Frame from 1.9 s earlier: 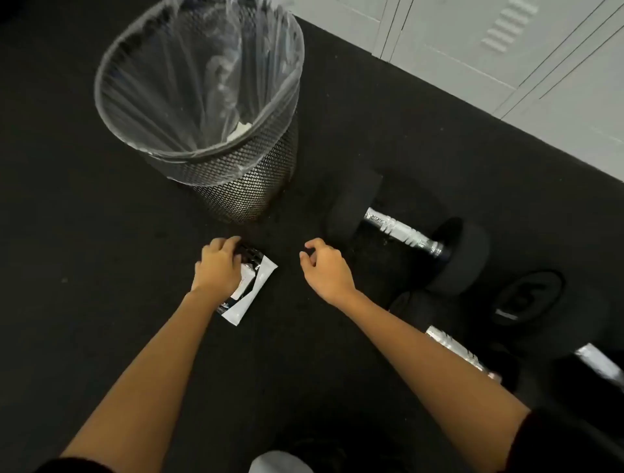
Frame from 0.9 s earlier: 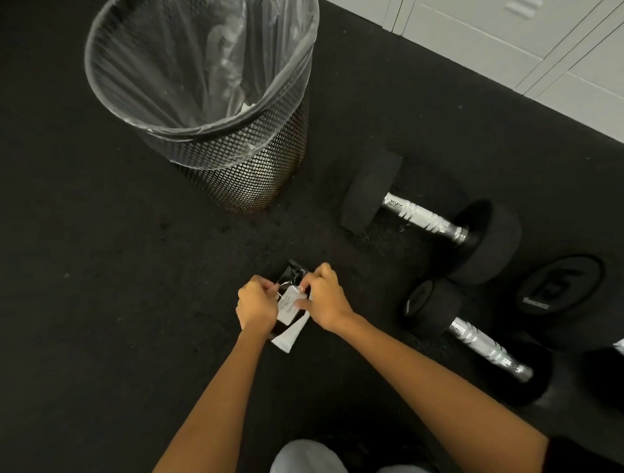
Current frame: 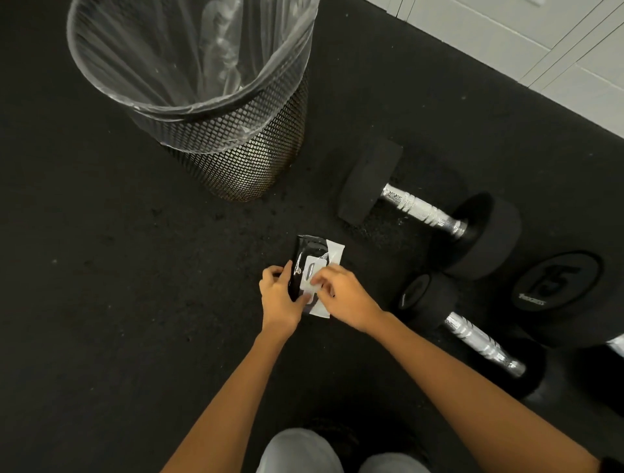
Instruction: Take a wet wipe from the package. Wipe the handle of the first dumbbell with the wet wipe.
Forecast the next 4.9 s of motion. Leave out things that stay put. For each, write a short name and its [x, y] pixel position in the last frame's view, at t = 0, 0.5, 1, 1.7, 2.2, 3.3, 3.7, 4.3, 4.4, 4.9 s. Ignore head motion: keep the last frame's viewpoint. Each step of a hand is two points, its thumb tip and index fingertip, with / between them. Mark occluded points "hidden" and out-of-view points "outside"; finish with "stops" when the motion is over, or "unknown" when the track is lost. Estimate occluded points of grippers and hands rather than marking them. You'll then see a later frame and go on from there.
white wet wipe: hidden hidden hidden [316, 265] [374, 249] [410, 177] [392, 198] [385, 194] [386, 192] [390, 188]
left hand: [308, 293]/[287, 260] [306, 292]/[301, 248] [306, 297]/[301, 250] [305, 298]/[304, 250] [378, 268]/[380, 240] [400, 194]/[399, 187] [408, 153]/[409, 149] [398, 154]/[395, 141] stops
right hand: [319, 287]/[310, 282] [325, 270]/[306, 253] [321, 270]/[308, 265] [320, 261]/[316, 264] [376, 241]/[363, 240] [406, 188]/[401, 174] [399, 206]/[400, 184] [393, 183]/[391, 191] [388, 192]/[388, 183] [393, 188]/[392, 186]

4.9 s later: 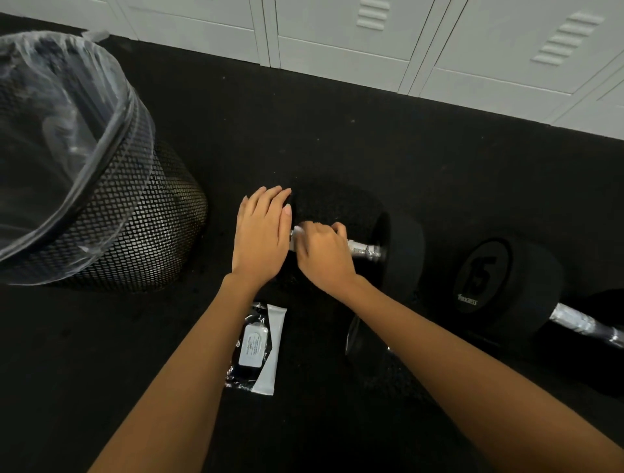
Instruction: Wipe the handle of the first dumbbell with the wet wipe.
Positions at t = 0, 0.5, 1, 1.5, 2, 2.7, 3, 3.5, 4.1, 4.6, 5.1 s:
white wet wipe: [296, 234] [296, 238] [307, 240] [305, 244] [304, 245] [302, 238] [310, 243] [304, 244] [293, 233] [315, 242] [314, 234]
right hand: [298, 234]/[299, 231] [302, 235]/[299, 232] [312, 220]/[314, 243] [311, 255]/[303, 226] [317, 258]/[304, 226] [303, 244]/[303, 222] [318, 250]/[308, 230] [311, 248]/[300, 229] [296, 225]/[296, 244] [321, 245]/[312, 228] [321, 222]/[317, 226]

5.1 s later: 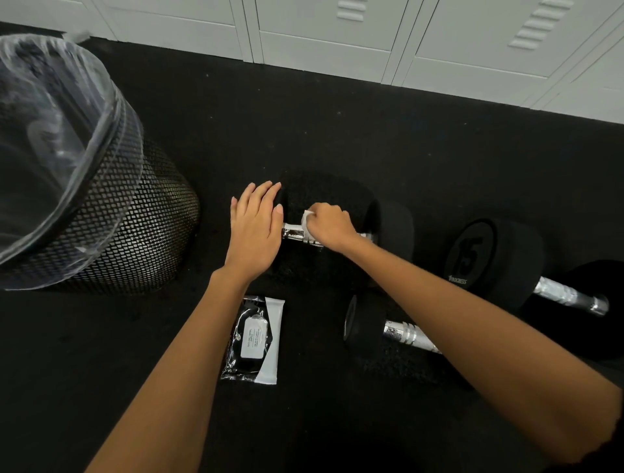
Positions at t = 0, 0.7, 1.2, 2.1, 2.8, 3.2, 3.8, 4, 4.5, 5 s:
white wet wipe: [307, 226] [285, 227] [287, 236] [292, 227] [291, 228] [312, 233] [334, 234] [332, 233] [337, 236] [357, 239]
left hand: [275, 204]/[276, 181] [275, 204]/[275, 181] [275, 204]/[275, 181] [275, 204]/[275, 182] [276, 205]/[276, 181] [276, 214]/[277, 180] [332, 218]/[327, 207] [326, 220]/[325, 218] [328, 240]/[332, 223] [319, 258]/[357, 224]
right hand: [313, 213]/[309, 218] [284, 234]/[286, 225] [297, 246]/[286, 218] [296, 247]/[286, 235] [299, 217]/[296, 225] [320, 226]/[308, 213] [339, 220]/[339, 200] [381, 188]/[371, 186] [385, 198]/[378, 198] [384, 200]/[377, 197]

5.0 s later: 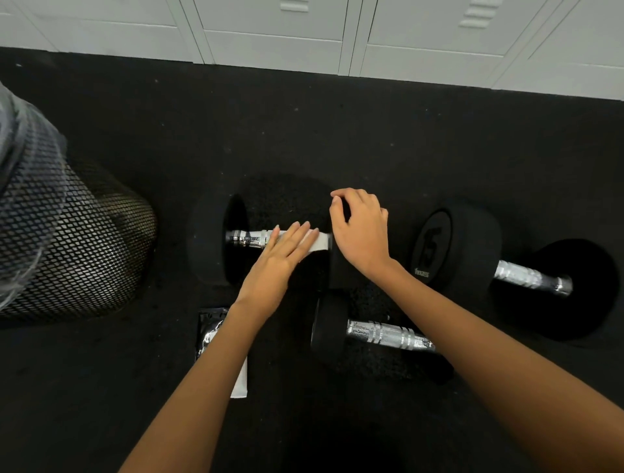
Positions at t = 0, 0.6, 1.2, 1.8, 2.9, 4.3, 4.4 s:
left hand: [279, 264]/[312, 225] [281, 267]/[303, 230] [299, 237]/[298, 228] [313, 226]/[311, 227] [307, 242]/[306, 235] [287, 257]/[292, 255] [295, 257]/[300, 257]

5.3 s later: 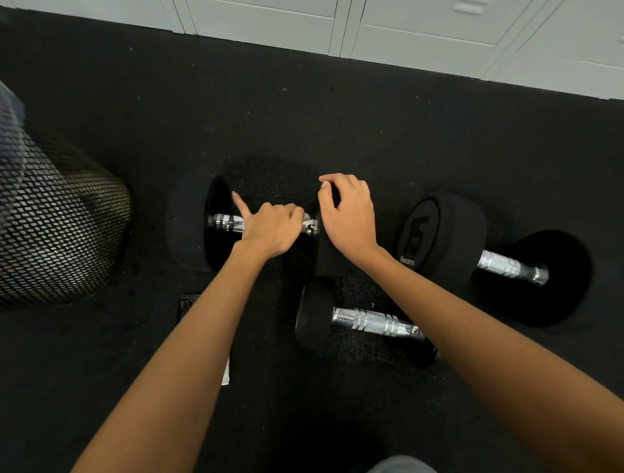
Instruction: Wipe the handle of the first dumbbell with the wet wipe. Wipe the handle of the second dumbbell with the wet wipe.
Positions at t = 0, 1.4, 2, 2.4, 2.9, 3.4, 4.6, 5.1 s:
white wet wipe: [305, 222] [301, 216] [289, 219] [268, 214] [243, 207] [233, 227] [297, 298] [371, 334]
left hand: [293, 205]/[295, 225] [293, 229]/[295, 220] [284, 226]/[286, 221] [216, 202]/[216, 180] [202, 195]/[203, 173] [204, 198]/[203, 173] [243, 213]/[229, 181] [369, 309]/[364, 306]
right hand: [326, 184]/[320, 180] [327, 182]/[321, 177] [296, 202]/[285, 173] [284, 241]/[278, 205] [244, 211]/[246, 215] [252, 245]/[241, 232] [297, 291]/[295, 285] [378, 316]/[380, 304]

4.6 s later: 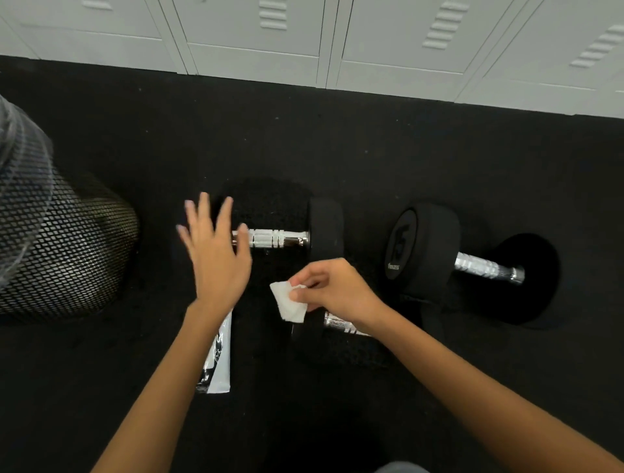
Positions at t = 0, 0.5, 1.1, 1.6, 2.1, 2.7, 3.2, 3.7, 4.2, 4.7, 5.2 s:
white wet wipe: [290, 300] [359, 332] [342, 324] [345, 332] [331, 320] [327, 315] [346, 319] [335, 324] [328, 322] [350, 327] [348, 323]
left hand: [240, 226]/[227, 199] [356, 309]/[352, 306] [325, 300]/[326, 290] [319, 297]/[326, 288] [318, 297]/[326, 289] [320, 298]/[327, 290] stops
right hand: [290, 295]/[288, 288] [365, 315]/[367, 305] [345, 307]/[346, 302] [351, 328]/[345, 311] [332, 311]/[331, 312] [334, 306]/[336, 316] [355, 311]/[349, 316] [331, 304]/[339, 315] [334, 335]/[327, 312] [360, 324]/[355, 313] [361, 341]/[352, 323]

